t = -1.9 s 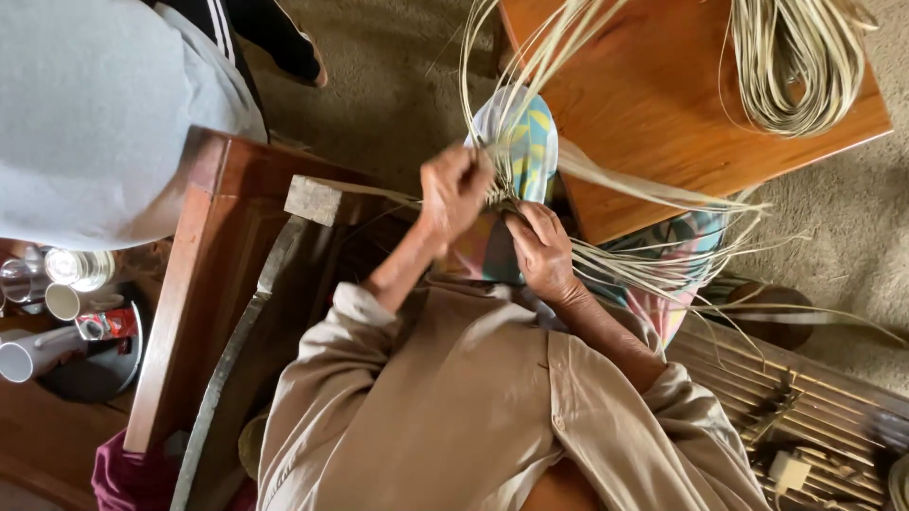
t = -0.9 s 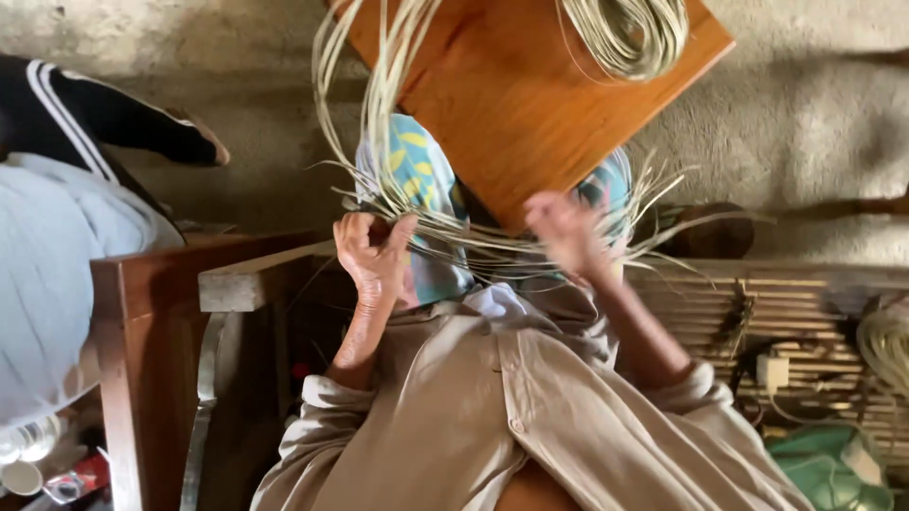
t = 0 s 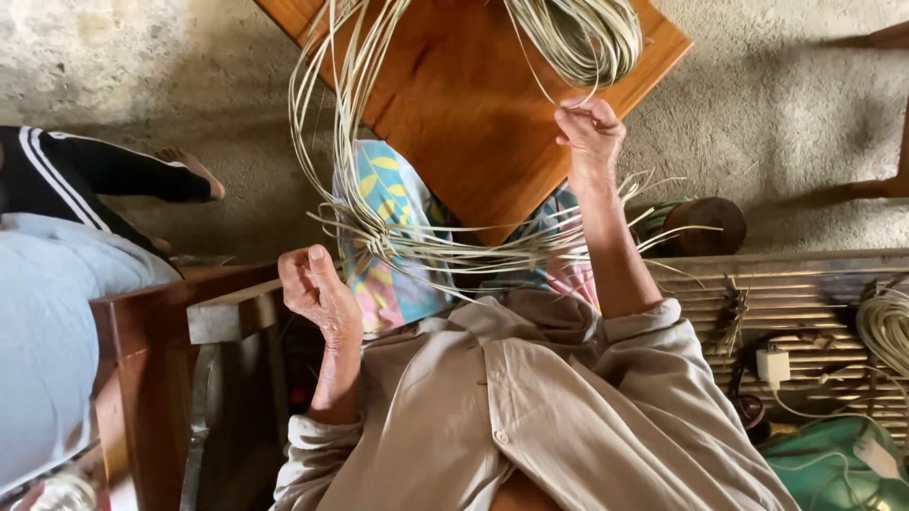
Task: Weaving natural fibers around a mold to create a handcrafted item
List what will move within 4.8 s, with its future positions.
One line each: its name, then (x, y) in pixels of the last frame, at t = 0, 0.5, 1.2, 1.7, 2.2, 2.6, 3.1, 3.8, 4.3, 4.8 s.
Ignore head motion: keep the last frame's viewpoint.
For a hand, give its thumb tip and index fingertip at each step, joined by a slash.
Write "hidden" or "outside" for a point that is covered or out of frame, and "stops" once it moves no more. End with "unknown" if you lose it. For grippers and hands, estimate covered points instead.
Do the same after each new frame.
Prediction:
single pale fiber strand: (547, 94) (747, 107) (547, 113) (450, 162) (533, 225) (500, 260) (481, 187) (488, 119) (463, 168) (493, 192)
left hand: (313, 251)/(319, 264) (302, 253)/(313, 263) (478, 224)/(472, 229) (293, 217)/(273, 222) (468, 263)/(466, 266) (499, 262)/(490, 266) (294, 229)/(306, 228) (431, 218)/(438, 201) (440, 224)/(448, 215) (467, 229)/(471, 229)
right hand: (556, 110)/(568, 102) (768, 146)/(764, 137) (487, 231)/(488, 235) (628, 170)/(621, 171) (621, 187)/(607, 177) (506, 263)/(506, 260) (592, 174)/(589, 171) (434, 240)/(434, 243) (427, 278)/(436, 281) (441, 299)/(464, 292)

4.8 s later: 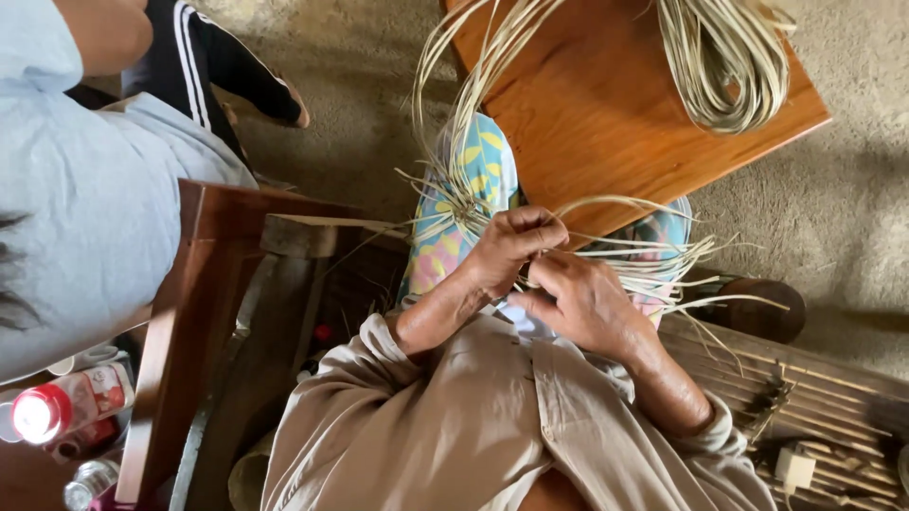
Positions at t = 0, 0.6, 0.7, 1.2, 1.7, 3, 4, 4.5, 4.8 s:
single pale fiber strand: (604, 199) (513, 210) (521, 215) (545, 229) (495, 200) (599, 154) (589, 175) stops
left hand: (564, 227)/(565, 228) (378, 72)/(384, 85) (382, 73)/(384, 88) (406, 83)/(342, 42) (496, 202)/(492, 197) (457, 219)/(452, 213) stops
right hand: (519, 284)/(542, 284) (673, 345)/(670, 336) (674, 337)/(673, 320) (677, 291)/(671, 282) (506, 201)/(503, 201) (473, 243)/(465, 240) (457, 218)/(458, 209) (461, 231)/(461, 221) (461, 245)/(470, 238)

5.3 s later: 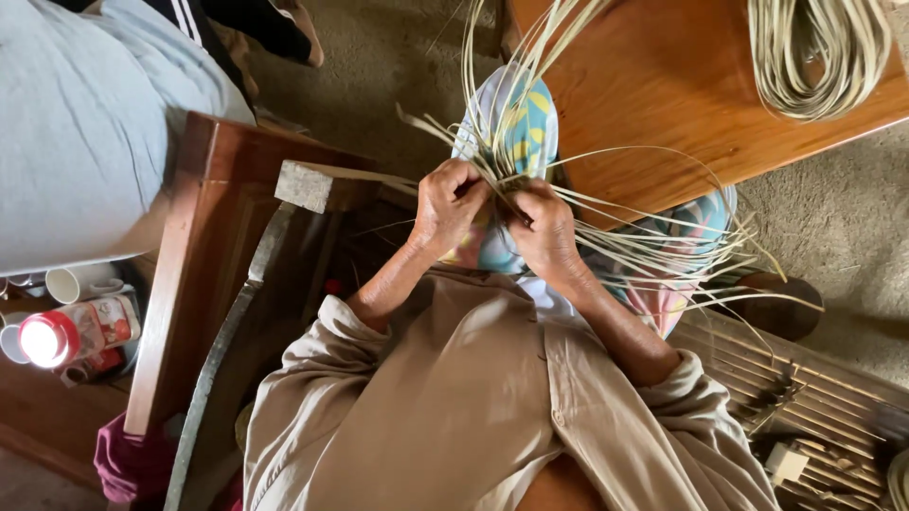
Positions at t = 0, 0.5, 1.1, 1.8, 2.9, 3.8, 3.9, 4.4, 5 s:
single pale fiber strand: (646, 148) (655, 147) (651, 177) (643, 160) (638, 131) (641, 146) (638, 141) (649, 135) (654, 145)
right hand: (511, 210)/(512, 209) (500, 213)/(503, 211) (519, 189)/(506, 173) (487, 217)/(499, 206) (498, 205)/(502, 208) (503, 182)/(500, 175) (499, 181)/(498, 173) (505, 204)/(513, 181) (514, 194)/(520, 201)

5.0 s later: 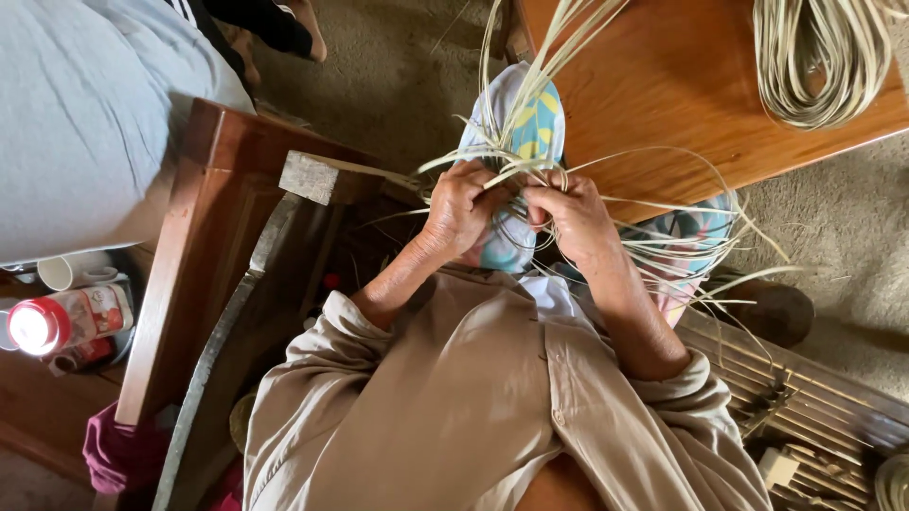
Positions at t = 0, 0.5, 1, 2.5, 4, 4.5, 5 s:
single pale fiber strand: (660, 148) (689, 159) (636, 157) hidden hidden hidden hidden
single pale fiber strand: hidden hidden hidden hidden hidden (732, 125) (581, 169)
left hand: (509, 186)/(496, 193) (515, 187)/(509, 189) (505, 185)/(500, 183) (460, 148)/(450, 154) (493, 183)/(489, 185) (579, 207)/(574, 202) (484, 144)/(473, 147)
right hand: (521, 193)/(527, 199) (537, 191)/(538, 184) (661, 224)/(661, 214) (523, 212)/(514, 203) unknown

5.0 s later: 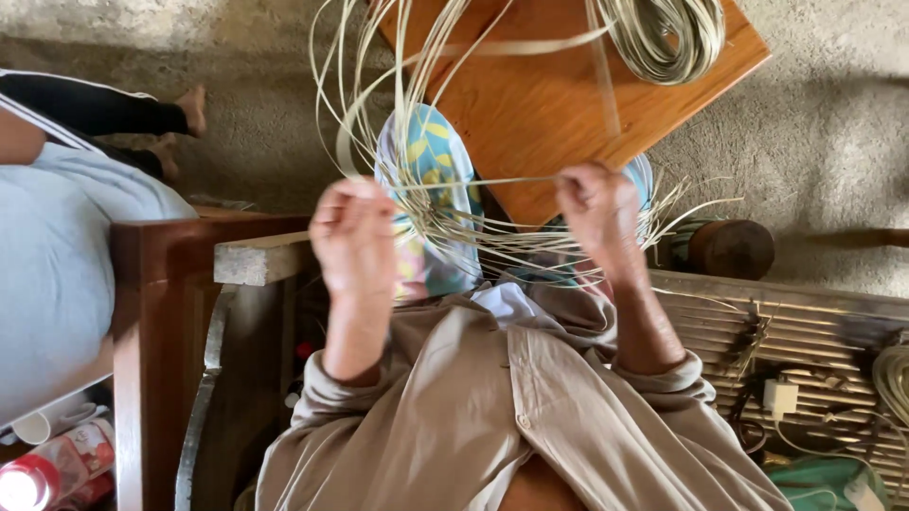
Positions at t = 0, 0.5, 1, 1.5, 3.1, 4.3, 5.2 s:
single pale fiber strand: (476, 183) (570, 168) (652, 168) (628, 154) (430, 31) (464, 26) (497, 147)
left hand: (376, 189)/(364, 195) (300, 205)/(302, 210) (475, 247)/(462, 256) (492, 269)/(493, 274) (361, 149)/(382, 157) (394, 163)/(364, 155) (326, 208)/(319, 229)
right hand: (561, 181)/(559, 179) (709, 171)/(702, 167) (521, 292)/(522, 285) (523, 254)/(521, 256) (565, 337)/(547, 303) (480, 206)/(484, 222) (665, 91)/(654, 83)

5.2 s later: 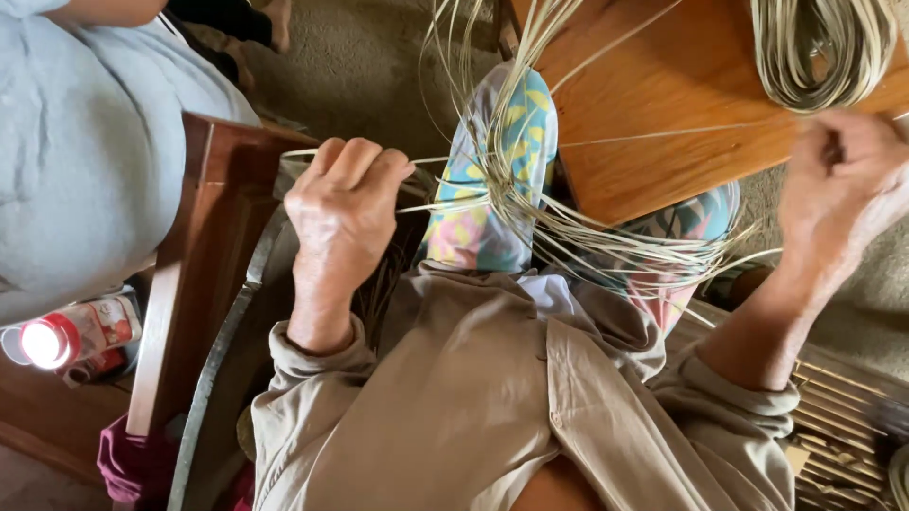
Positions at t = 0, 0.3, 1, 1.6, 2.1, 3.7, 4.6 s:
partly woven fiber piece with long loose strands: (500, 192) (494, 190) (496, 196) (479, 180) (482, 185) (488, 185) (490, 186)
single pale fiber strand: (611, 139) (656, 41) (657, 44) (651, 40) (654, 37) (660, 53) (661, 39)
left hand: (419, 160)/(405, 180) (474, 187)/(469, 188) (486, 194)/(478, 192) (478, 195)/(473, 196) (478, 193)/(477, 189) (488, 199)/(482, 201) (483, 186)/(473, 190)
right hand: (806, 122)/(798, 111) (551, 207)/(544, 197) (496, 216)/(502, 214) (494, 195)/(481, 179) (490, 180)/(478, 168) (503, 190)/(493, 183) (703, 323)/(695, 313)

